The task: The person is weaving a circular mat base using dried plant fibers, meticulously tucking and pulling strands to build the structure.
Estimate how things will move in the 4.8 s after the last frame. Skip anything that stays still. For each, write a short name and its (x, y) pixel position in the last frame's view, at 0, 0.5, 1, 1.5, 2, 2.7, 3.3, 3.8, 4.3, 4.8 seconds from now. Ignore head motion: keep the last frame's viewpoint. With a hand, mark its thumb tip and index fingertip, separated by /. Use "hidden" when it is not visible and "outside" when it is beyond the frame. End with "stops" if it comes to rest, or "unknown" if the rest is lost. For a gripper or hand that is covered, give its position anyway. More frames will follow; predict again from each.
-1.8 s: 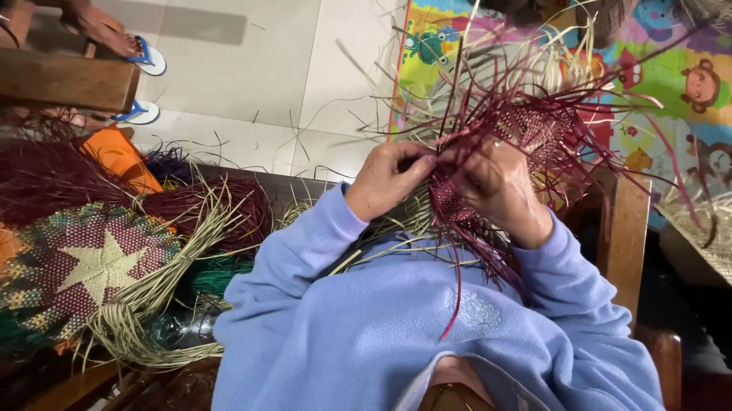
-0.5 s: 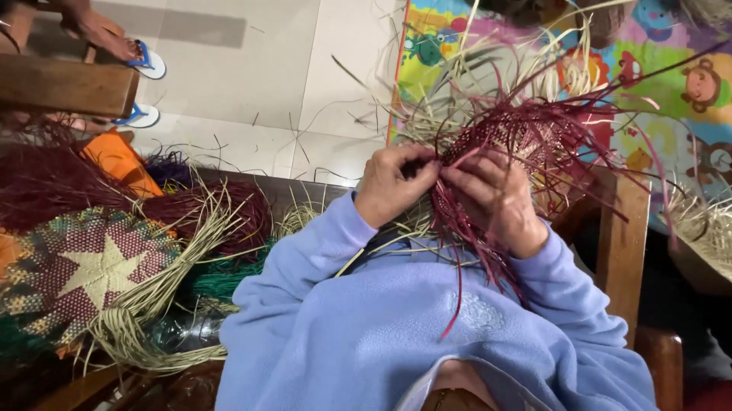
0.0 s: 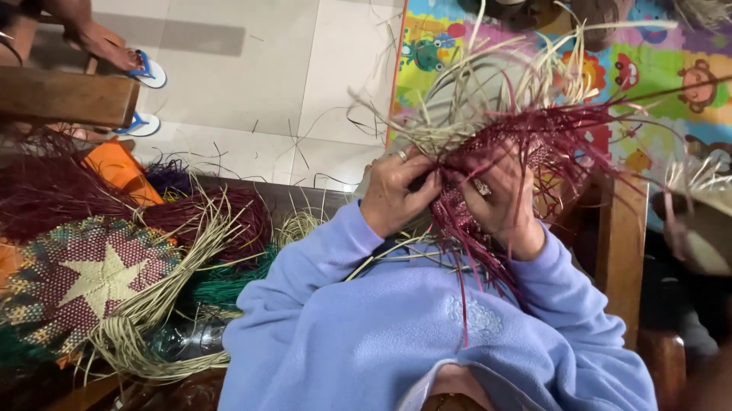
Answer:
left hand: (444, 169)/(440, 171) (439, 167)/(437, 168) (445, 175)/(443, 164) (441, 167)/(439, 162) (414, 169)/(416, 167) (426, 176)/(425, 172) (420, 174)/(425, 169) (429, 164)/(432, 160) (433, 169)/(426, 168) (434, 166)/(433, 157)
right hand: (450, 173)/(458, 167) (457, 203)/(445, 187) (451, 183)/(451, 176) (414, 228)/(404, 222) (449, 187)/(457, 177) (458, 200)/(453, 167) (445, 169)/(434, 158) (445, 177)/(436, 160) (439, 172)/(436, 152) (450, 197)/(442, 175)

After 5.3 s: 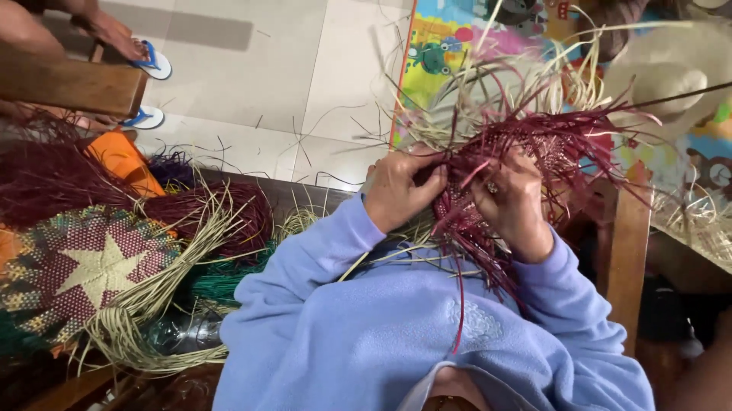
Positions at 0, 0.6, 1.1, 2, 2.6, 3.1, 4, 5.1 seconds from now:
unfinished maroon woven mat with loose strands: (509, 169) (515, 167) (511, 165) (496, 159) (473, 150) (489, 161) (506, 164) (497, 166)
left hand: (453, 167)/(453, 163) (455, 174)/(452, 168) (449, 174)/(454, 175) (431, 168)/(429, 165) (405, 188)/(389, 183) (424, 182)/(413, 172) (436, 181)/(435, 169) (440, 176)/(441, 171)
right hand: (469, 174)/(473, 169) (455, 167)/(460, 161) (454, 174)/(454, 165) (453, 260)/(445, 257) (432, 237)/(445, 230) (450, 236)/(453, 226) (461, 176)/(476, 161) (412, 223)/(397, 212)

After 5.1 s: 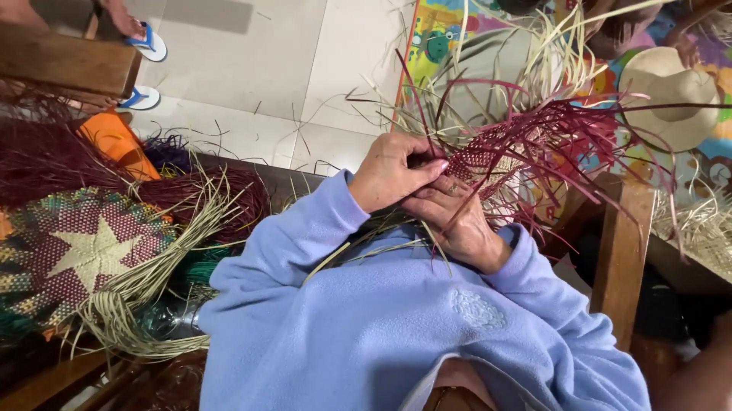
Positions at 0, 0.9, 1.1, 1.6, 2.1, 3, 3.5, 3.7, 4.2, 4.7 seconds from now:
left hand: (443, 167)/(444, 161) (436, 175)/(434, 166) (431, 171)/(430, 166) (426, 165)/(428, 160) (433, 170)/(429, 163) (433, 166)/(427, 165) (433, 162)/(429, 154) (434, 169)/(428, 162) (436, 163)/(437, 157) (439, 164)/(434, 154)
right hand: (414, 214)/(399, 202) (447, 184)/(457, 155) (454, 182)/(449, 164) (451, 177)/(452, 166) (430, 158)/(433, 156) (436, 157)/(436, 152) (440, 174)/(433, 170) (446, 159)/(436, 150) (444, 156)/(445, 148) (449, 156)/(447, 150)

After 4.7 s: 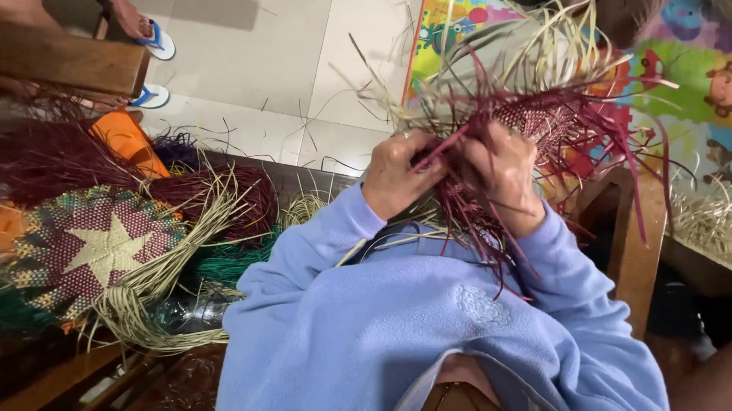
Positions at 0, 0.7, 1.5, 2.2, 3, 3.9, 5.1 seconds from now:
right hand: (455, 151)/(453, 144) (456, 166)/(454, 152) (474, 175)/(468, 166) (461, 151)/(468, 151) (400, 210)/(387, 205) (462, 169)/(474, 157) (450, 150)/(453, 149)

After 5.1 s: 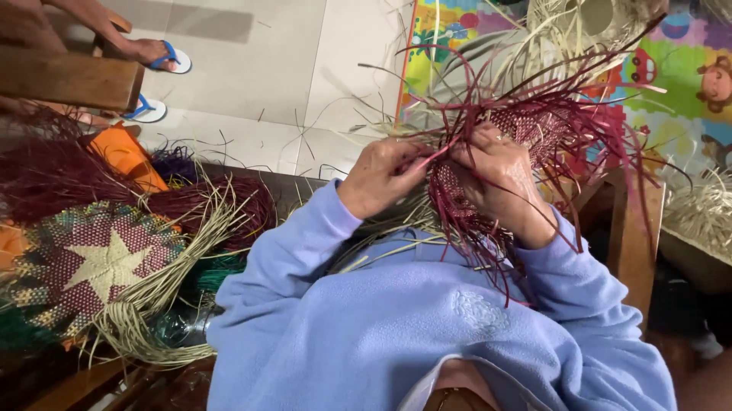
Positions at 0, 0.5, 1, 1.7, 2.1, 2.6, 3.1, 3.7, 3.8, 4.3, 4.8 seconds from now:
left hand: (434, 163)/(426, 159) (439, 160)/(434, 153) (434, 161)/(437, 154) (438, 159)/(437, 152) (438, 156)/(433, 157) (444, 164)/(440, 160) (448, 162)/(446, 154) (449, 152)/(439, 148) (450, 157)/(447, 153) (447, 149)/(451, 147) (432, 163)/(423, 154)
right hand: (442, 157)/(445, 156) (447, 157)/(450, 158) (443, 174)/(445, 172) (452, 160)/(457, 154) (450, 172)/(447, 157) (452, 147)/(453, 144) (452, 155)/(462, 155) (457, 166)/(452, 152) (452, 162)/(447, 148) (413, 216)/(400, 203) (551, 213)/(498, 172)

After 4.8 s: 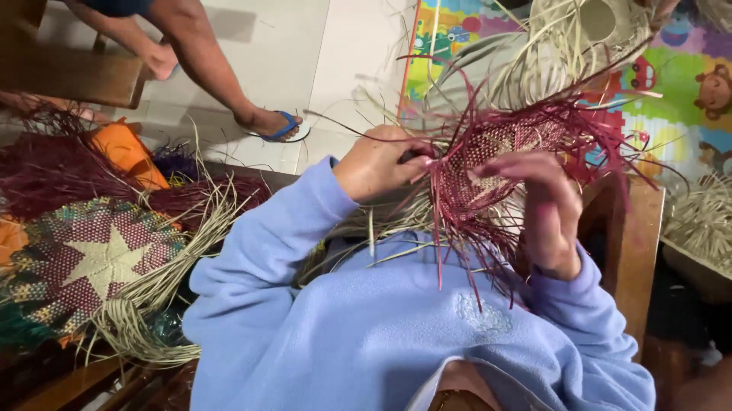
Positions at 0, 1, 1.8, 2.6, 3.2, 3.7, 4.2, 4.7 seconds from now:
unfinished maroon woven mat with loose strands: (501, 162) (502, 157) (502, 154) (525, 159) (522, 150) (514, 151) (508, 155) (514, 158)
left hand: (436, 165)/(427, 156) (449, 162)/(448, 150) (439, 155)/(436, 148) (439, 162)/(444, 156) (443, 156)/(439, 159) (443, 165)/(437, 167) (425, 164)/(420, 165) (419, 170)/(418, 168)
right hand: (557, 217)/(503, 174) (447, 154)/(447, 154) (456, 148)/(457, 160) (458, 164)/(455, 159) (446, 166)/(451, 165) (456, 167)/(447, 156) (447, 165)/(447, 161) (441, 171)/(440, 164)

